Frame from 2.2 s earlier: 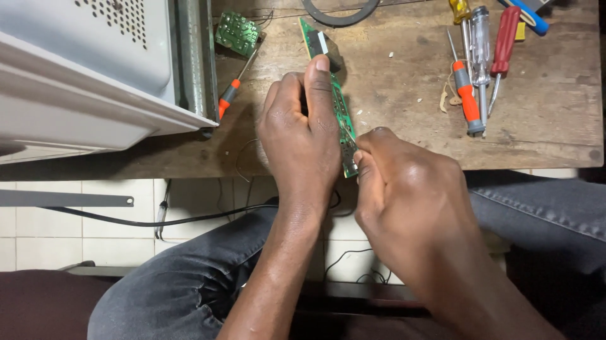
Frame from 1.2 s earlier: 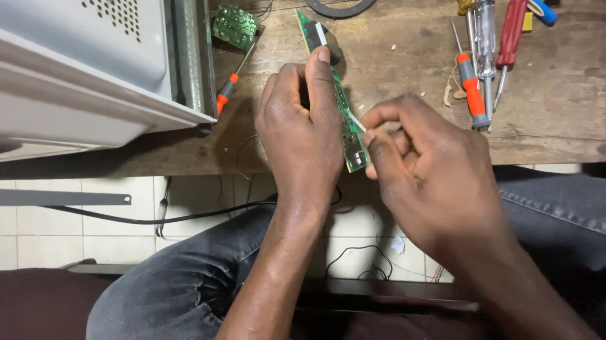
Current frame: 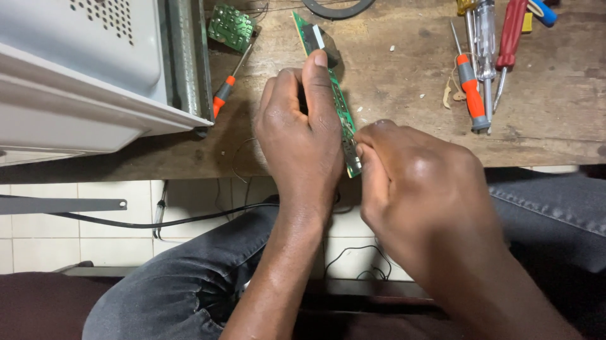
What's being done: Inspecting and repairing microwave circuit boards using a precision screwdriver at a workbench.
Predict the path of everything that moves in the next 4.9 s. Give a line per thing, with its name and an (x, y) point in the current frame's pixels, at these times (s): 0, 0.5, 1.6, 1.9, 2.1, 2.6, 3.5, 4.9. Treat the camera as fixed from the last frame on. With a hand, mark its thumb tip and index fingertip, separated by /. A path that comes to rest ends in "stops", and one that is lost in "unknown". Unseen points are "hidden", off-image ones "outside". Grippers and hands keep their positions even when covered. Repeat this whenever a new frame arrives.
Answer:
orange-handled precision screwdriver: (354, 143) (372, 142) (391, 175) (355, 132) (360, 136) (382, 163) (395, 145) (383, 158)
left hand: (315, 62)/(319, 95) (315, 67)/(327, 81) (314, 66)/(320, 102) (311, 65)/(320, 101) (311, 65)/(320, 100) (313, 64)/(321, 98) (312, 65)/(319, 102) (309, 66)/(317, 106)
right hand: (369, 149)/(359, 154) (385, 149)/(372, 149) (374, 153)/(366, 168) (378, 148)/(354, 136) (373, 141)/(356, 139) (376, 157)/(368, 150) (388, 139)/(369, 141) (382, 155)/(373, 167)

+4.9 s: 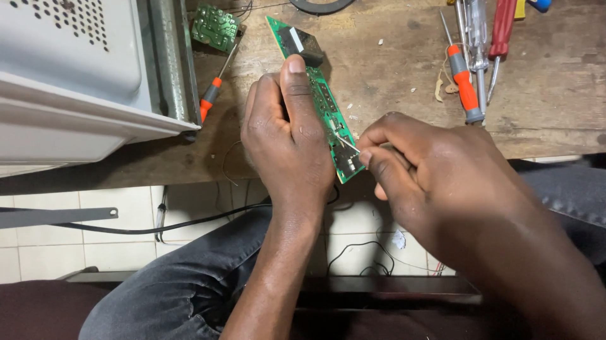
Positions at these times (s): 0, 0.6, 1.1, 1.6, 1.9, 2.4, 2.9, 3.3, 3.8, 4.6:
orange-handled precision screwdriver: (374, 159) (388, 171) (386, 174) (386, 174) (385, 176) (354, 152) (352, 149) (351, 148) (349, 146) hidden
right hand: (372, 156)/(364, 167) (375, 163)/(371, 171) (370, 166)/(371, 168) (375, 164)/(380, 174) (373, 164)/(377, 177) (367, 163)/(371, 178) (366, 163)/(368, 185) (367, 163)/(365, 183) (369, 163)/(357, 170) (393, 147)/(378, 136)

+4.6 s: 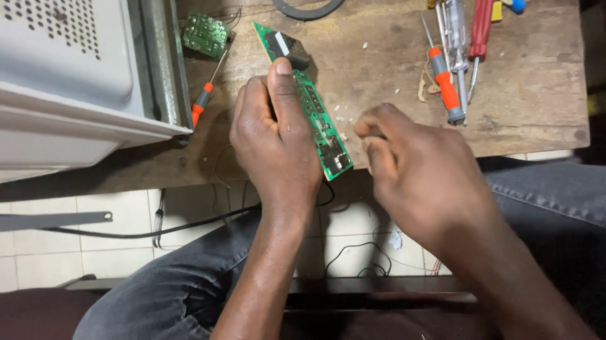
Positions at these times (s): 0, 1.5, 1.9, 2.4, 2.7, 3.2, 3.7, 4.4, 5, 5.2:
orange-handled precision screwdriver: hidden (371, 172) (371, 174) (362, 173) (346, 157) (348, 162) (346, 163) (341, 161) (338, 159) (337, 157)
right hand: (377, 146)/(362, 135) (362, 180)/(350, 168) (361, 180)/(349, 164) (353, 169)/(340, 172) (351, 166)/(340, 159) (357, 174)/(348, 170) (356, 176)/(349, 170) (351, 174)/(343, 170) (345, 171)/(338, 169) (343, 167)/(338, 165)

